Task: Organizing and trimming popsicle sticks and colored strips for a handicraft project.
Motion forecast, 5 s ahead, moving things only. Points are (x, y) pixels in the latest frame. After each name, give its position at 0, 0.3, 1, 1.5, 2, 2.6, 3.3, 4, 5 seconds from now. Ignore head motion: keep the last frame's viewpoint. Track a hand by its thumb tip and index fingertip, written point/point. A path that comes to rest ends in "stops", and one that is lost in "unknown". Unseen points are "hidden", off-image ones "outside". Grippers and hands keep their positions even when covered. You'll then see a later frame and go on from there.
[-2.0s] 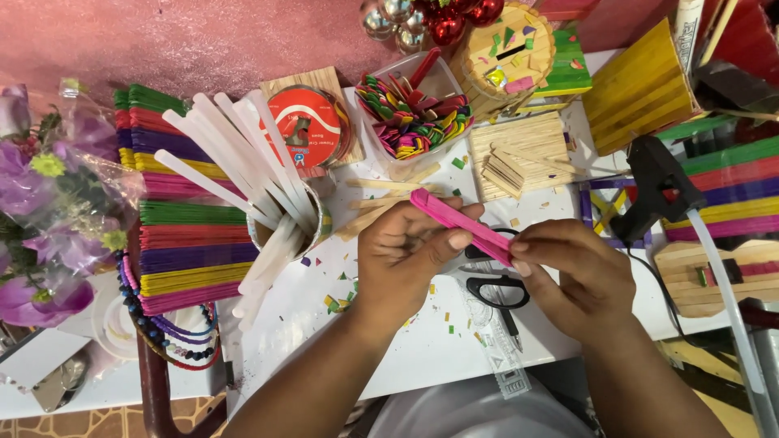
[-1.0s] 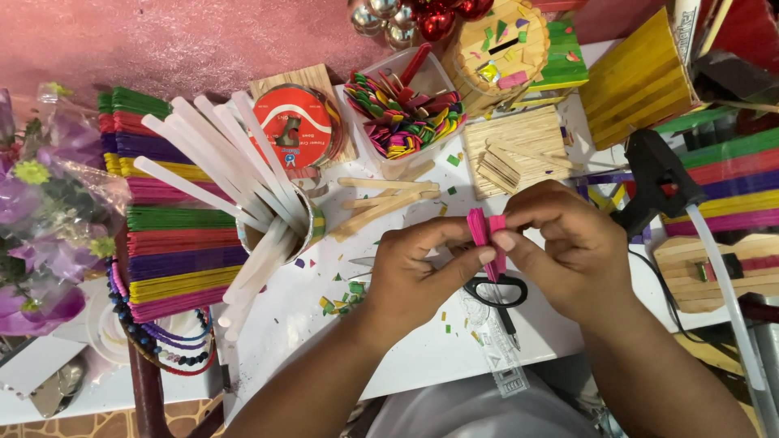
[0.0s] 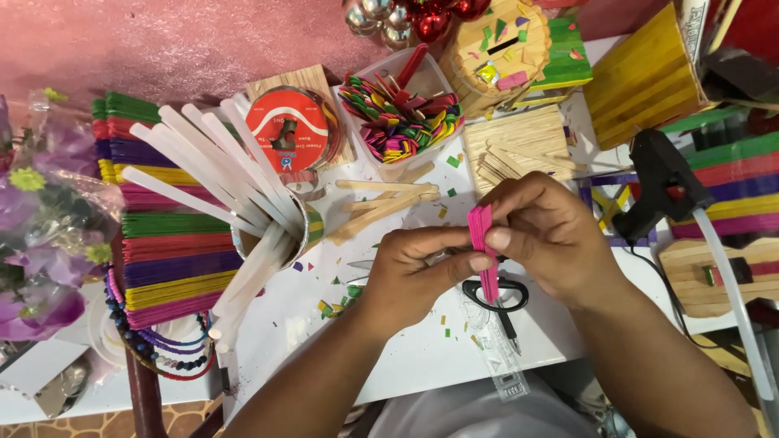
bundle of pink popsicle sticks: (484, 252) (481, 249) (495, 233) (500, 257) (491, 223) (498, 218) (486, 234) (488, 225) (490, 227)
black-handled scissors: (477, 279) (477, 279) (477, 279) (477, 279) (477, 279) (477, 279) (455, 283) stops
left hand: (486, 260)/(491, 235) (489, 256)/(492, 226) (486, 256)/(490, 239) (486, 277)/(488, 272) (452, 234)/(460, 216) (457, 221)/(466, 206) (428, 239)/(446, 215) (404, 220)/(401, 194) (440, 211)/(450, 211)
right hand: (494, 237)/(499, 215) (495, 238)/(489, 191) (497, 234)/(493, 200) (494, 266)/(480, 241) (518, 236)/(518, 212) (521, 222)/(522, 211) (507, 241)/(511, 233) (520, 235)/(522, 222) (505, 233)/(507, 227)

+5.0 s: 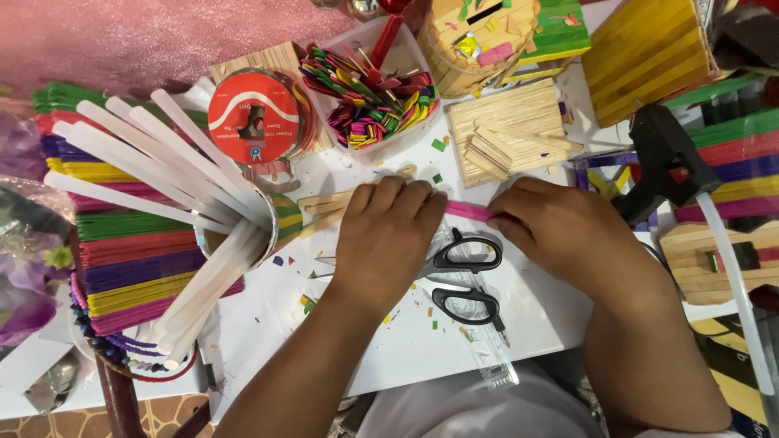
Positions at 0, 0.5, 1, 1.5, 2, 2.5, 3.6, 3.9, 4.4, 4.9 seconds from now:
bundle of pink popsicle sticks: (480, 214) (479, 208) (472, 201) (465, 199) stops
single pink popsicle stick: hidden hidden hidden (493, 213) (452, 211) (451, 223) (450, 231) (450, 228) (452, 235) (455, 247)
left hand: (422, 201)/(432, 200) (417, 200)/(434, 193) (439, 193)/(443, 190) (457, 235)/(459, 236) (445, 220)/(456, 210) (450, 239)/(427, 158) (433, 220)/(424, 188) (431, 222)/(421, 192) (428, 225)/(426, 202) (425, 222)/(424, 203)
right hand: (494, 221)/(497, 214) (495, 213)/(504, 207) (508, 205)/(507, 195) (526, 200)/(525, 170) (546, 145)/(537, 130) (526, 158)/(519, 145) (462, 229)/(460, 218) (457, 229)/(460, 217) (455, 235)/(458, 221) (460, 240)/(457, 222)

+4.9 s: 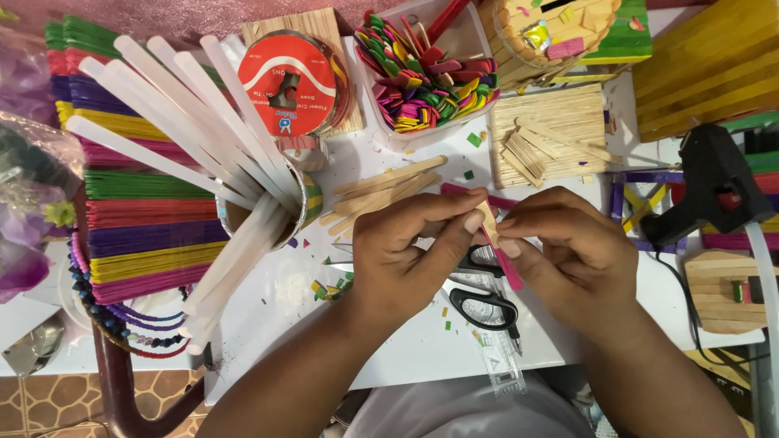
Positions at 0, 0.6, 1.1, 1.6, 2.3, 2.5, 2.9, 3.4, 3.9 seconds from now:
single pink popsicle stick: (503, 253) (497, 244) (497, 244) (490, 235) (497, 213) (506, 214) (528, 170) (515, 163) (523, 169)
short plain wooden stick piece: (488, 223) (484, 220) (483, 220) (485, 224) (484, 214) (484, 212) (483, 206) (477, 206) (471, 217)
black-handled scissors: (463, 282) (463, 282) (463, 282) (463, 282) (463, 282) (463, 282) (459, 273) (476, 273) (586, 287)
left hand: (476, 224)/(478, 204) (468, 214)/(468, 196) (470, 214)/(467, 198) (469, 220)/(467, 209) (489, 220)/(489, 217) (482, 226)/(479, 238) (477, 218)/(478, 205) (472, 218)/(476, 204) (468, 234)/(465, 217)
right hand: (503, 246)/(504, 227) (503, 246)/(505, 224) (498, 248)/(505, 227) (497, 252)/(503, 226) (503, 216)/(502, 219) (512, 216)/(509, 219) (475, 314)/(477, 280) (484, 311)/(478, 266) (583, 366)/(575, 281)

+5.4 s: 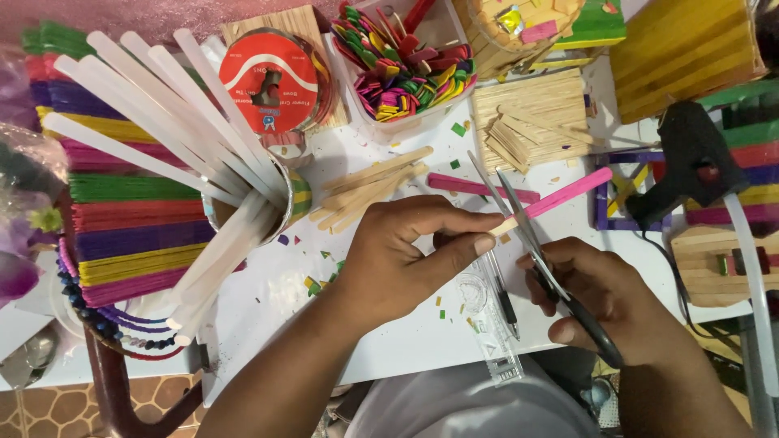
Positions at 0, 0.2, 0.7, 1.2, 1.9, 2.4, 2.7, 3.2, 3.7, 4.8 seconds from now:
single pink popsicle stick: (545, 204) (545, 205) (545, 202) (549, 212) (473, 194) hidden hidden hidden hidden (497, 220)
short plain wooden stick piece: (500, 227) (501, 228) (504, 228) (507, 235) (474, 202) (447, 195) (460, 201) (483, 210) (490, 228) (507, 220)
black-handled scissors: (543, 268) (542, 268) (541, 267) (541, 268) (526, 250) (494, 243) (488, 241) (500, 247) stops
left hand: (491, 240)/(501, 219) (489, 239)/(500, 219) (494, 239)/(504, 219) (494, 243)/(506, 226) (464, 215)/(466, 197) (450, 198)/(437, 190) (462, 201)/(452, 193) (481, 218)/(474, 212) (487, 229)/(483, 222) (498, 233)/(496, 217)
right hand: (557, 331)/(524, 267) (555, 330)/(522, 265) (545, 328)/(524, 266) (539, 329)/(523, 267) (542, 296)/(535, 226) (508, 279)/(497, 226) (496, 258)/(502, 208) (473, 240)/(491, 184) (475, 247)/(502, 198) (511, 224)/(508, 217)

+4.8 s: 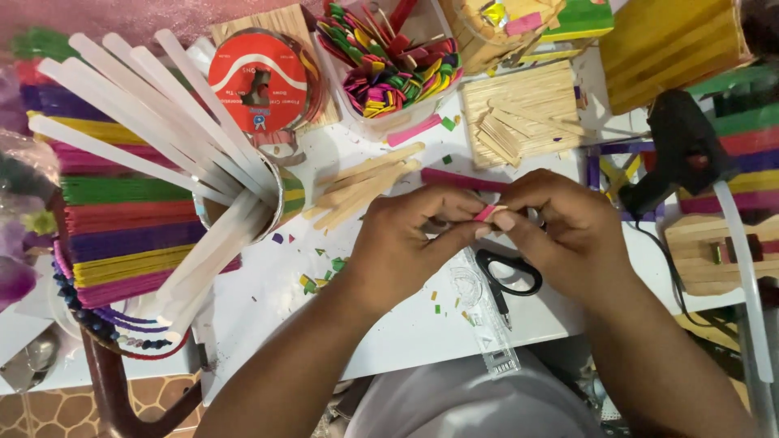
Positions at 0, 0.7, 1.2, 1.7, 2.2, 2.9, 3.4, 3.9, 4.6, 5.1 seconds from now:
single pink popsicle stick: (484, 214) (484, 209) (489, 316) (500, 329) (524, 284) (479, 206) (472, 214) (471, 197) stops
black-handled scissors: (489, 245) (489, 245) (476, 243) (455, 225) (406, 273) (415, 272) stops
clear plastic ruler: (477, 296) (477, 296) (477, 296) (477, 296) (477, 296) (482, 271) (471, 264) (474, 262) (476, 271) (475, 264)
left hand: (485, 227)/(482, 211) (458, 214)/(468, 198) (446, 241)/(438, 234) (422, 239)/(419, 221) (376, 267)/(398, 258) (457, 269)/(454, 223) (459, 259)/(454, 216) (460, 258)/(457, 216) (459, 259)/(455, 225) (461, 253)/(455, 222)
right hand: (498, 218)/(496, 212) (490, 219)/(485, 186) (509, 315)/(498, 309) (522, 335)/(514, 324) (551, 293)/(543, 282) (496, 215)/(488, 214) (479, 235)/(475, 210) (476, 219)/(472, 194) (491, 223)/(470, 202) (486, 217)/(470, 200)

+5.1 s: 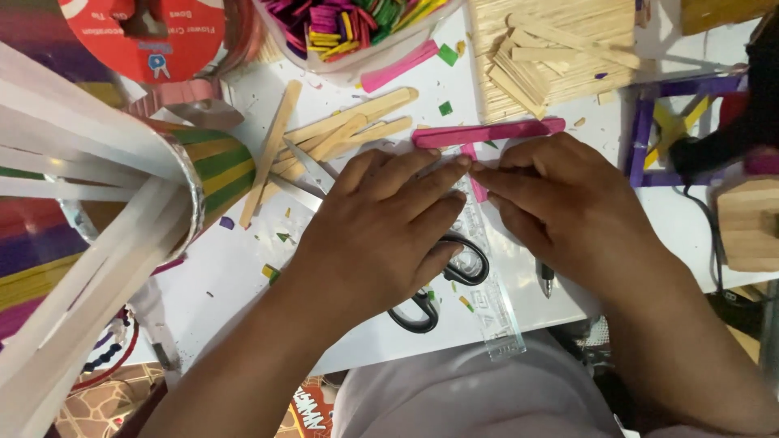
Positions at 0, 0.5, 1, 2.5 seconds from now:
left hand: (461, 241)/(453, 203) (464, 236)/(454, 198) (464, 238)/(452, 197) (476, 227)/(443, 202)
right hand: (494, 190)/(474, 169) (483, 196)/(472, 168) (483, 196)/(472, 169) (482, 199)/(482, 186)

